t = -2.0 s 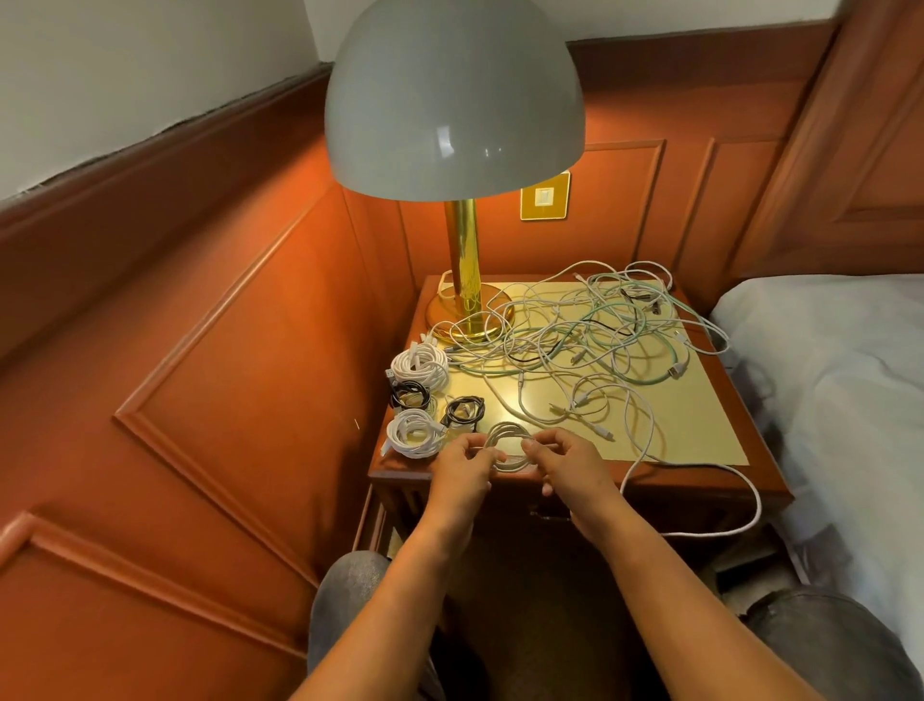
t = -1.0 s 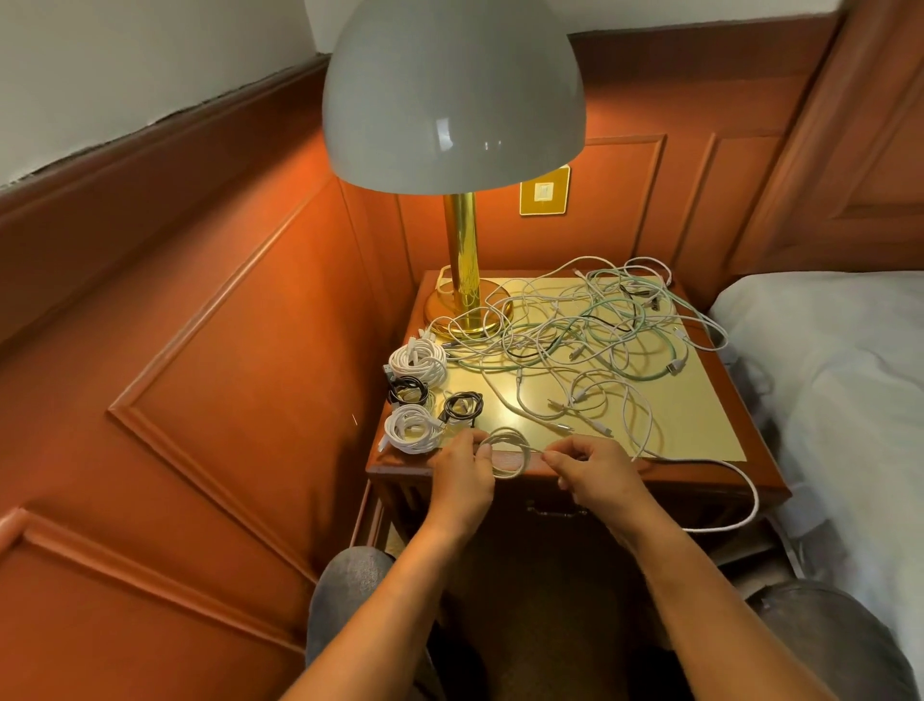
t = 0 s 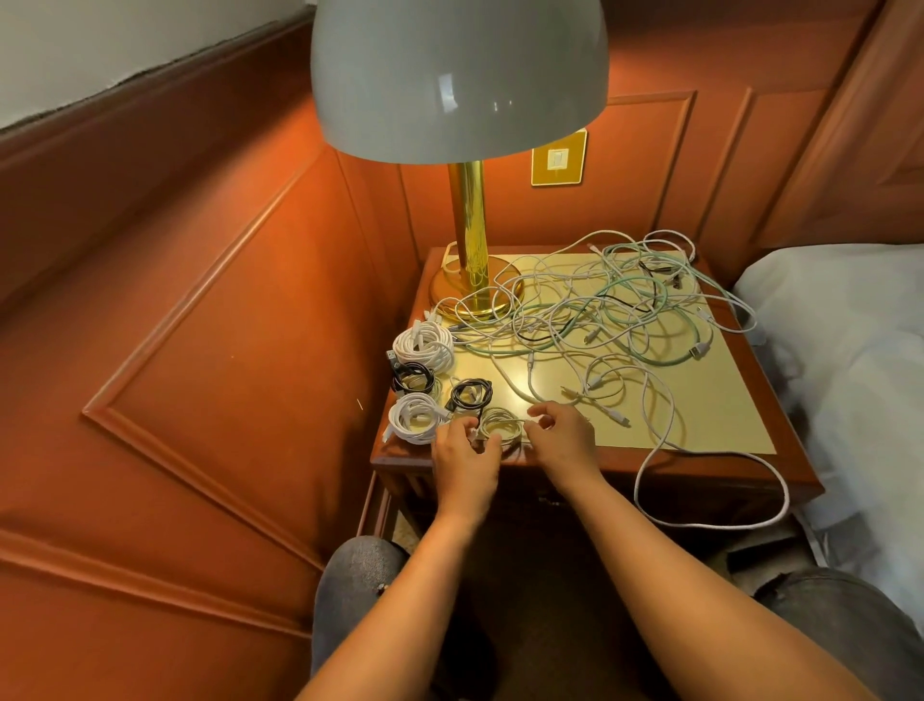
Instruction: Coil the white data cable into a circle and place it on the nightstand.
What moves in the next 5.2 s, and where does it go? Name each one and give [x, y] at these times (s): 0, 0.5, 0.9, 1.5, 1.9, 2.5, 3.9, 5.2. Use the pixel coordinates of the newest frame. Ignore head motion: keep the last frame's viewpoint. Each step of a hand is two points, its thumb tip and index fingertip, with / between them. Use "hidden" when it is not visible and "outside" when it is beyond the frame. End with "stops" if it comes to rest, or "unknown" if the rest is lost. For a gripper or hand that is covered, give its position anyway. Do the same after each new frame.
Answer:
white data cable: [719, 458] [719, 458] [650, 460] [677, 430] [694, 365] [669, 392] [673, 290] [682, 282]
left hand: [495, 433]/[476, 420] [503, 427]/[495, 407] [577, 391]/[578, 374] [591, 368]/[587, 362] [660, 282]/[688, 305] [660, 271]/[697, 284] [642, 277]/[660, 312] [685, 255]/[719, 286]
right hand: [533, 420]/[530, 410] [599, 413]/[587, 399] [661, 390]/[665, 385] [687, 332]/[669, 338] [688, 370]/[672, 361] [653, 403]/[621, 395] [692, 264]/[702, 271] [706, 210]/[704, 219]

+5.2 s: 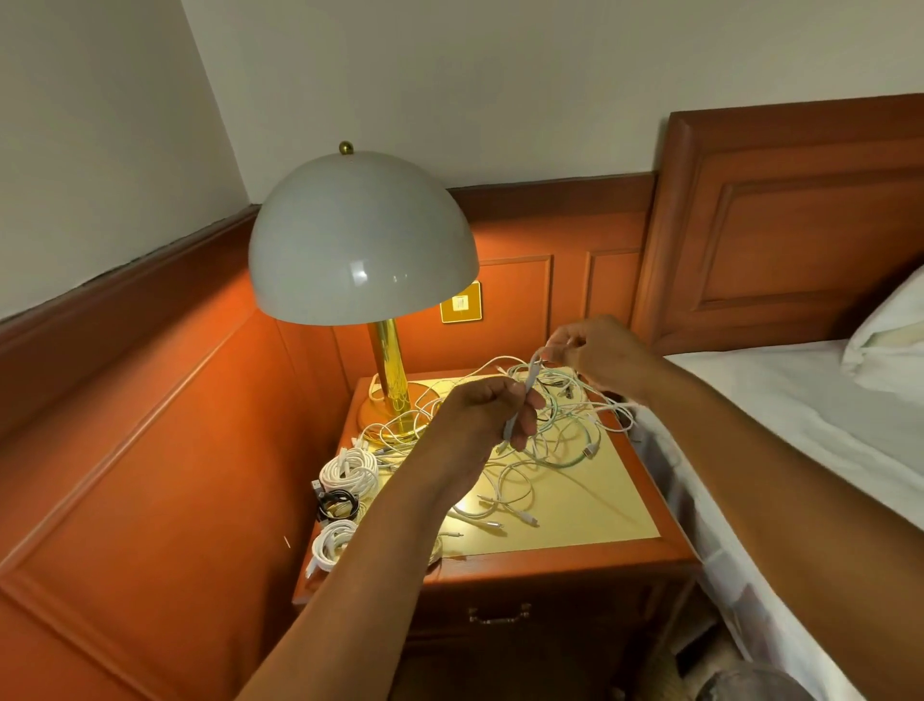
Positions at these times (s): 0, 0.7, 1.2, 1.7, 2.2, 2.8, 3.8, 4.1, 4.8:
white data cable: [521, 406] [505, 406] [500, 403] [513, 407] [511, 415] [507, 391] [505, 393] [493, 383] [513, 422]
left hand: [517, 388]/[540, 408] [489, 389]/[518, 390] [485, 376]/[510, 371] [509, 388]/[534, 396] [512, 397]/[531, 408] [494, 367]/[520, 365] [501, 378]/[523, 383] [479, 366]/[503, 358] [513, 394]/[539, 415]
right hand: [539, 351]/[541, 356] [542, 446]/[514, 421] [529, 476]/[510, 488] [542, 366]/[535, 369] [531, 380]/[545, 400] [519, 450]/[515, 492] [532, 384]/[510, 392] [515, 432]/[512, 456] [531, 404]/[550, 419]

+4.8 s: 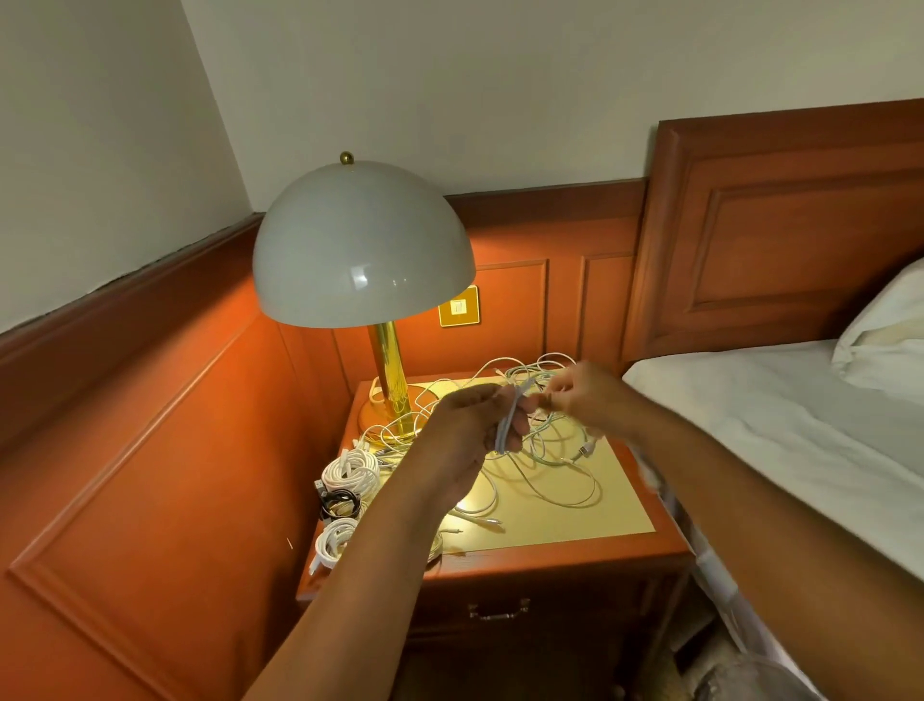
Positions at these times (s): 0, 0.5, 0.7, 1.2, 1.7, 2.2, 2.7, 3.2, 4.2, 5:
white data cable: [508, 418] [496, 417] [496, 424] [490, 465] [490, 462] [487, 476] [466, 480] [475, 479] [486, 518] [494, 549]
left hand: [508, 390]/[532, 409] [486, 389]/[511, 402] [484, 397]/[507, 398] [487, 433]/[494, 431] [476, 437]/[486, 449] [472, 465]/[485, 483] [453, 475]/[465, 487] [461, 477]/[472, 490] [472, 513]/[484, 532] [485, 530]/[491, 562]
right hand: [526, 400]/[544, 415] [511, 417]/[490, 411] [512, 457]/[500, 464] [512, 468]/[506, 474] [510, 461]/[500, 471] [509, 465]/[508, 472] [501, 529]/[498, 535] [522, 543]/[511, 537] [513, 549]/[503, 535] [480, 531]/[477, 522]

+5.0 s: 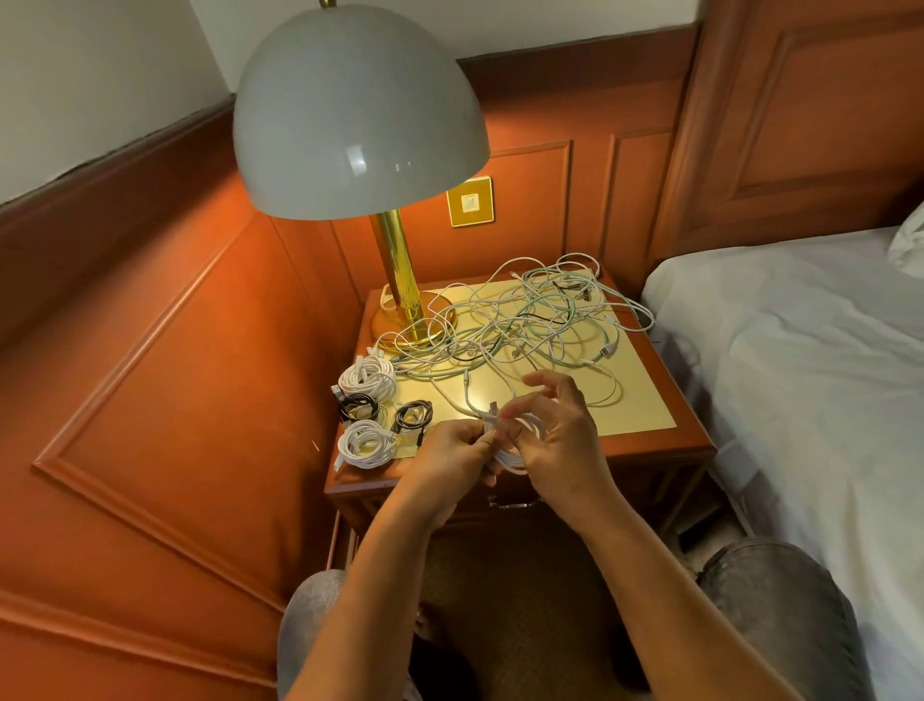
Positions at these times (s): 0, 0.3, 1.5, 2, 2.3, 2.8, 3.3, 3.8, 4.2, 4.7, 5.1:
white data cable: [515, 442] [510, 440] [550, 424] [547, 435] [541, 430] [527, 420] [502, 440] [449, 468] [427, 431] [432, 434] [441, 433]
left hand: [506, 424]/[512, 454] [501, 427]/[510, 450] [529, 417]/[541, 439] [529, 428]/[537, 451] [524, 424]/[535, 445] [518, 417]/[528, 440] [492, 429]/[505, 440] [443, 468]/[444, 456] [424, 439]/[424, 431] [425, 446]/[426, 437] [429, 424]/[424, 410]
right hand: [501, 426]/[498, 416] [507, 406]/[503, 401] [573, 416]/[554, 406] [525, 432]/[525, 403] [528, 386]/[542, 382] [533, 398]/[535, 390] [529, 438]/[524, 425] [475, 469]/[472, 457] [453, 425]/[451, 415] [458, 426]/[456, 420] [507, 405]/[496, 400]

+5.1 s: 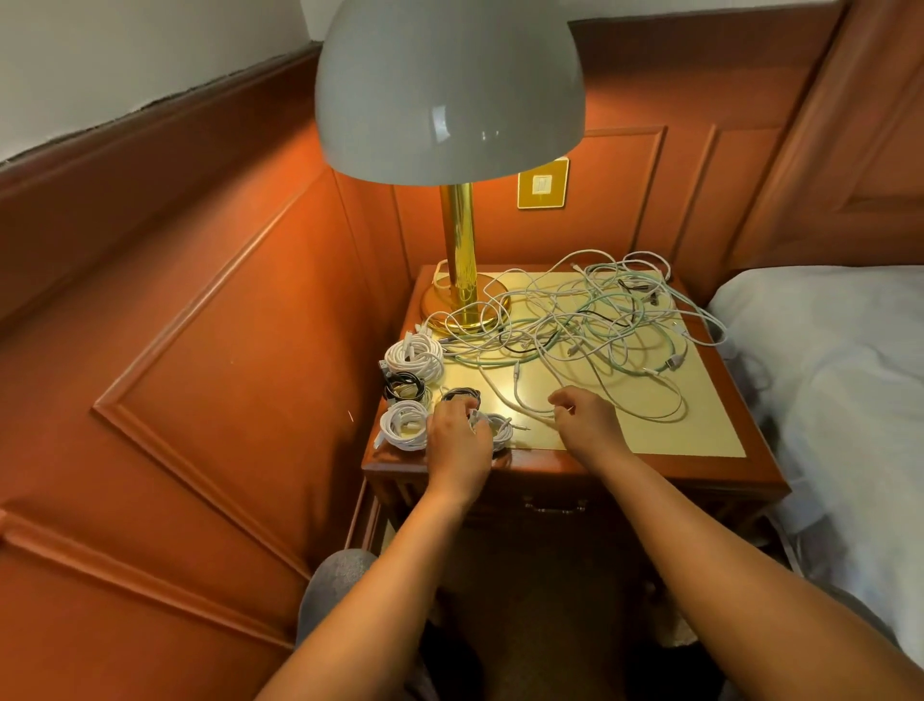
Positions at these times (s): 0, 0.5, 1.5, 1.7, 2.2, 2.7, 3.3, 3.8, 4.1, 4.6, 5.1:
white data cable: [546, 397] [546, 397] [664, 352] [660, 365] [630, 389] [615, 358] [572, 305] [576, 243] [568, 276] [573, 284] [596, 278]
left hand: [479, 415]/[475, 400] [522, 395]/[522, 387] [604, 330]/[617, 373] [614, 338]/[620, 358] [620, 274]/[639, 289] [604, 261]/[636, 280] [582, 270]/[603, 300] [554, 262]/[579, 279] [549, 247]/[584, 244] [577, 224]/[609, 231] [600, 255]/[638, 269]
right hand: [562, 407]/[550, 399] [564, 388]/[578, 404] [704, 319]/[692, 304] [718, 347]/[708, 329] [623, 415]/[620, 412] [609, 422]/[583, 429] [611, 275]/[602, 280] [592, 212]/[592, 222] [591, 341]/[570, 328] [582, 366]/[581, 403] [646, 221]/[657, 237]

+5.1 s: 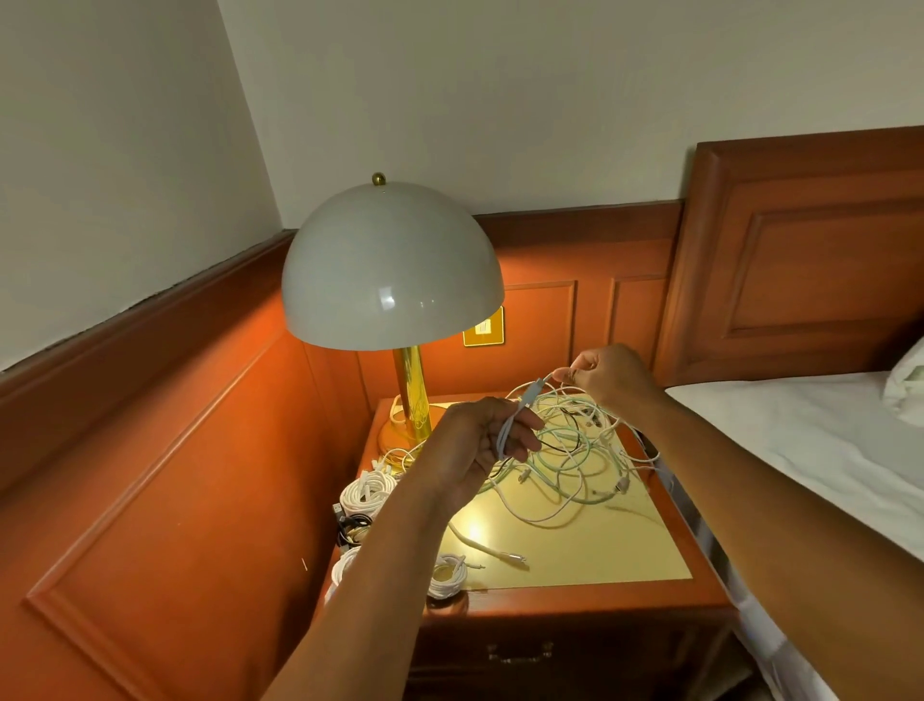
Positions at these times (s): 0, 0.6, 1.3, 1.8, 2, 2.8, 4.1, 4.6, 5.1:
white data cable: [513, 428] [505, 382] [517, 431] [519, 509] [518, 514] [497, 535] [498, 509] [497, 492] [512, 516]
left hand: [512, 411]/[541, 423] [497, 346]/[525, 350] [515, 454]/[531, 474] [507, 482]/[534, 487] [511, 483]/[538, 484] [497, 505]/[524, 522] [490, 487]/[517, 476] [490, 460]/[518, 459] [521, 492]/[541, 511]
right hand: [554, 372]/[566, 384] [520, 445]/[520, 463] [530, 368]/[535, 372] [553, 562]/[535, 531] [542, 601]/[519, 583] [531, 510]/[526, 515] [524, 570]/[509, 569] [522, 546]/[523, 592] [520, 439]/[554, 435]

